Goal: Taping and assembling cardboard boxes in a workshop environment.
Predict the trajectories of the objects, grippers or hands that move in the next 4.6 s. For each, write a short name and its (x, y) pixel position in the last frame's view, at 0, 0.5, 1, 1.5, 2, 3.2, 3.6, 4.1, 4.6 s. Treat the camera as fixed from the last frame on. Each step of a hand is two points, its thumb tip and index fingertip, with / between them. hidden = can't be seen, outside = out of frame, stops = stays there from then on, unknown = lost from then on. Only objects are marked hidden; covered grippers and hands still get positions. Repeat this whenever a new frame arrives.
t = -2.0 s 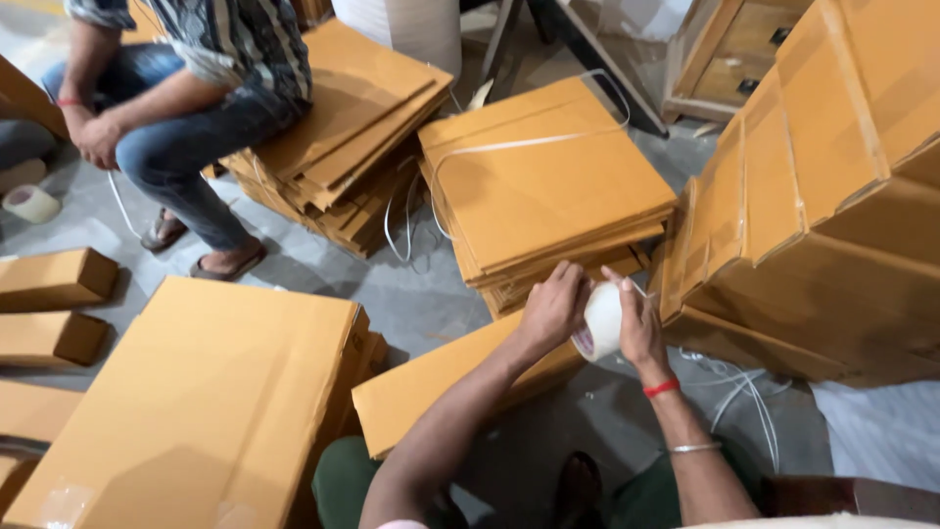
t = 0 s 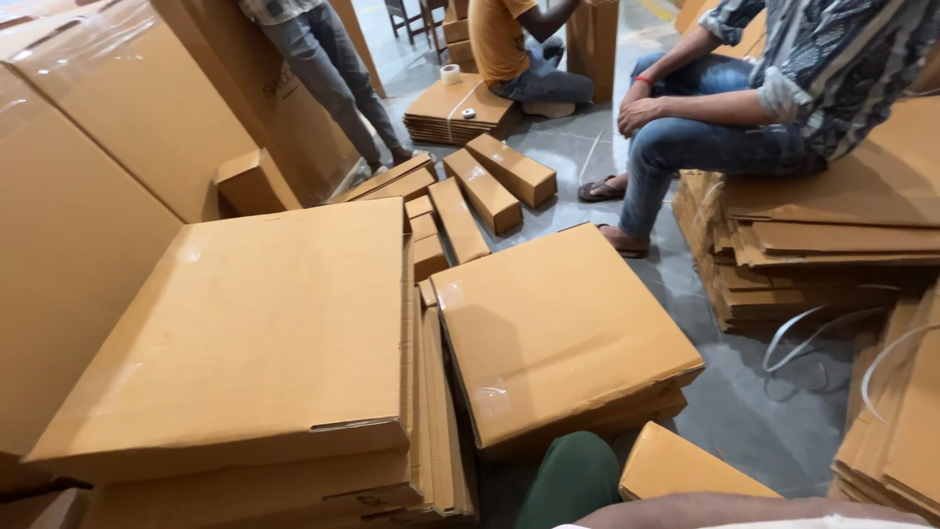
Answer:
assembled cardboard box: (720, 485) (720, 485) (720, 485) (720, 485) (720, 485) (720, 485) outside outside outside

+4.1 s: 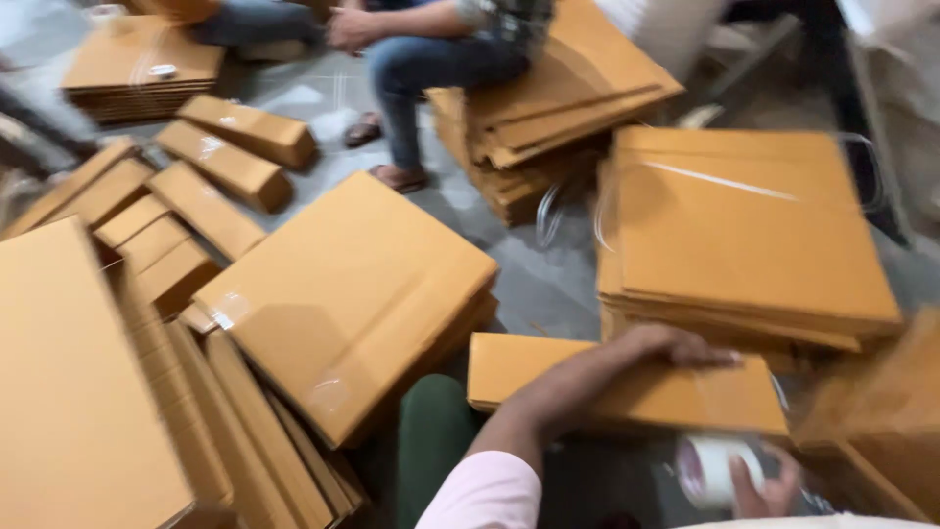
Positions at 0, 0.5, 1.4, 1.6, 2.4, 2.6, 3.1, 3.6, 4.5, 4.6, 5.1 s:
roll of clear tape: (720, 470) (745, 458) (672, 501) (688, 507) (687, 440) (656, 454) (696, 436) (713, 433) (672, 469) (667, 469) (652, 463)
assembled cardboard box: (629, 386) (621, 383) (603, 367) (603, 367) (608, 375) (603, 379) (619, 371) (652, 370) (715, 365) stops
left hand: (737, 364)/(722, 361) (739, 475)/(757, 424) (741, 443)/(732, 440) (725, 438)/(718, 434) (761, 363)/(721, 351) (752, 367)/(720, 356) (739, 343)/(719, 348) (636, 425)/(635, 333) (677, 472)/(669, 429) (672, 455)/(662, 429) (596, 313)/(583, 314)
right hand: (737, 461)/(766, 449) (734, 448)/(752, 441) (679, 473)/(677, 468) (710, 487)/(695, 478) (708, 447)/(721, 437) (680, 453)/(692, 446) (717, 447)/(733, 436) (738, 436)/(753, 424) (669, 483)/(686, 430) (664, 482)/(693, 421) (656, 461)/(663, 423)

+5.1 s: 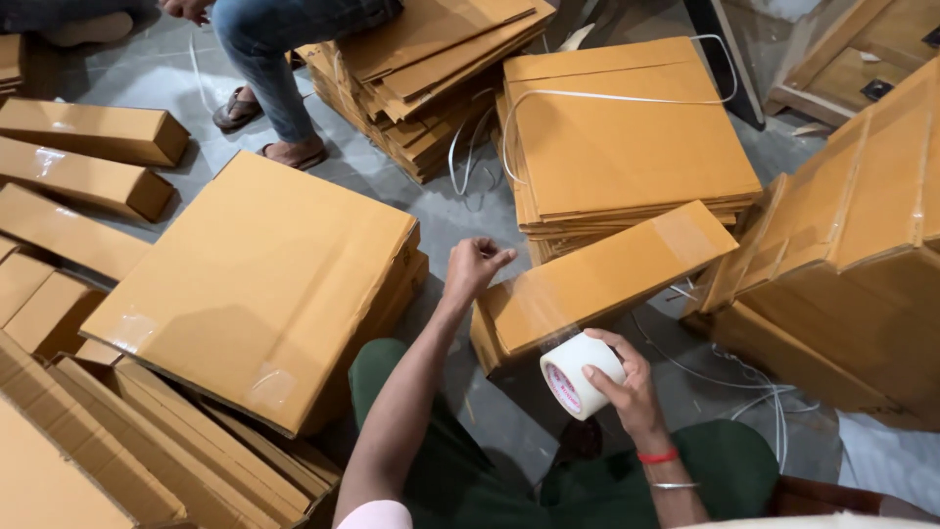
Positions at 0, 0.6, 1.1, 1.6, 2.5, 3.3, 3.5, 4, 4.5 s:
roll of clear tape: (582, 375) (578, 357) (570, 362) (571, 361) (579, 361) (565, 384) (555, 415) (597, 388) (554, 375)
assembled cardboard box: (609, 276) (609, 276) (608, 274) (613, 269) (623, 254) (607, 261) (607, 261) (607, 261) (628, 280)
left hand: (511, 252)/(500, 256) (520, 266)/(499, 270) (547, 265)/(534, 278) (549, 257)/(529, 279) (591, 350)/(585, 325) (581, 339)/(574, 338) (579, 344)/(575, 343) (569, 288)/(573, 269) (566, 284)/(544, 285)
right hand: (585, 371)/(585, 337) (576, 347)/(585, 314) (578, 338)/(577, 315) (577, 352)/(594, 323) (580, 342)/(591, 320) (570, 363)/(569, 364) (562, 395)/(560, 392) (612, 389)/(616, 365) (565, 372)/(573, 361)

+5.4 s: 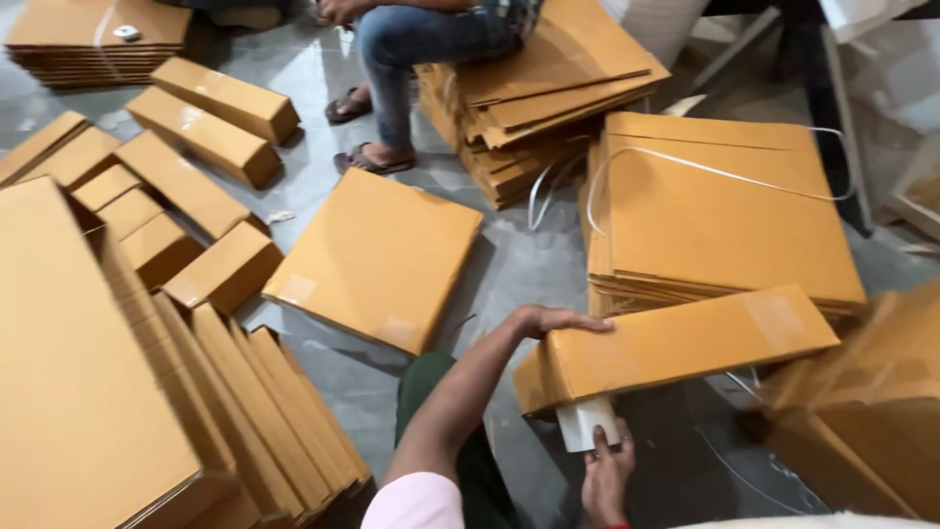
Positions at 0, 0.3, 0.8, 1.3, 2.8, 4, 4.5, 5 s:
roll of clear tape: (587, 423) (621, 435) (613, 432) (624, 435) (608, 440) (613, 433) (625, 441) (603, 432)
assembled cardboard box: (687, 342) (751, 352) (669, 339) (700, 332) (681, 338) (681, 338) (681, 338) (667, 340)
left hand: (607, 324)/(609, 336) (660, 332)/(650, 322) (569, 268)/(555, 235) (598, 311)/(589, 302) (496, 197)/(508, 181) (419, 187)/(422, 168) (578, 232)/(536, 181) (589, 326)/(567, 327)
right hand: (600, 429)/(613, 416) (597, 428)/(602, 420) (631, 433)/(640, 414) (644, 429)/(651, 419) (620, 433)/(633, 420) (620, 423)/(631, 410) (636, 435)/(653, 422) (614, 426)/(627, 413)

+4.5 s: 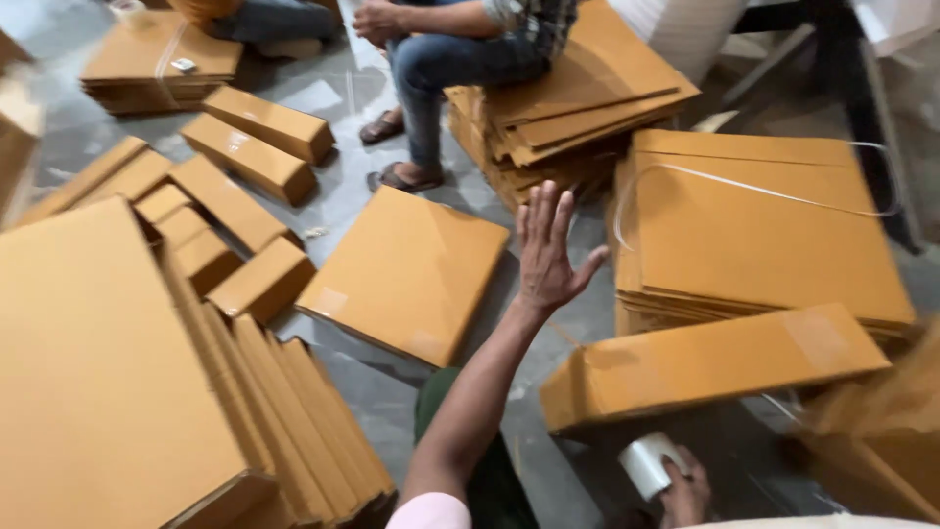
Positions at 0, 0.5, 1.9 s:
roll of clear tape: (652, 464) (629, 454) (640, 445)
assembled cardboard box: (724, 361) (697, 360) (711, 349)
left hand: (605, 250)/(563, 199) (615, 344)/(591, 345) (648, 399)/(635, 311)
right hand: (664, 458)/(682, 445) (641, 448)/(654, 435) (653, 439)/(666, 429)

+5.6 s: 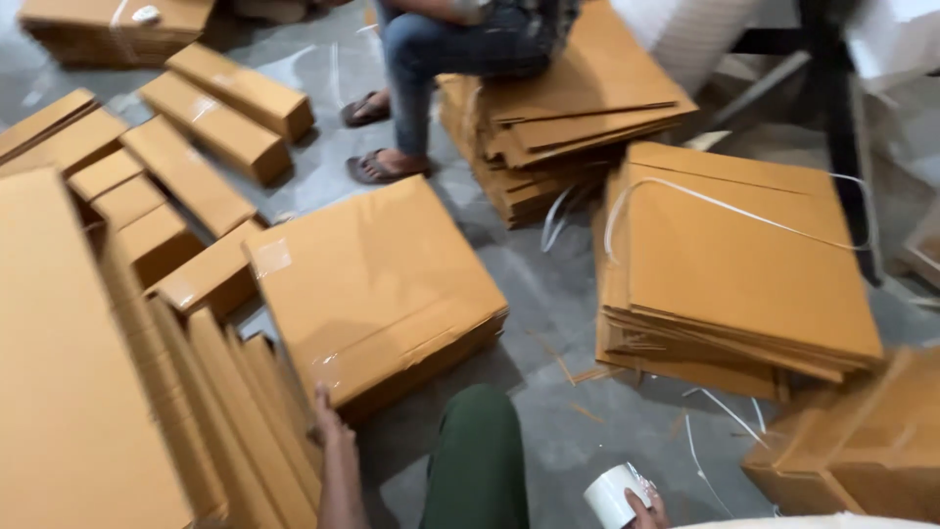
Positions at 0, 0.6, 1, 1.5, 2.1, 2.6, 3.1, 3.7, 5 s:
roll of clear tape: (618, 497) (704, 464) (670, 482) (665, 477) (664, 476) (709, 488) (718, 480) (688, 475) (640, 508)
flattened cardboard box: (742, 250) (742, 250) (742, 250) (742, 250) (742, 250) (742, 250) (762, 250) (744, 319) (688, 373)
white plastic strap: (734, 209) (734, 209) (734, 209) (734, 209) (734, 209) (734, 209) (734, 209) (734, 209) (674, 232)
left hand: (319, 381)/(328, 388) (390, 357)/(392, 356) (655, 435)/(642, 410) (674, 456)/(661, 436) (677, 456)/(663, 438) (647, 325)/(641, 323) (650, 299)/(633, 313) (679, 413)/(661, 432) (557, 218)/(546, 214)
right hand: (627, 506)/(639, 491) (707, 465)/(708, 443) (674, 468)/(670, 453) (668, 462)/(669, 435) (670, 449)/(673, 424) (719, 483)/(720, 460) (730, 481)/(728, 457) (760, 459)/(699, 445) (671, 464)/(657, 450)

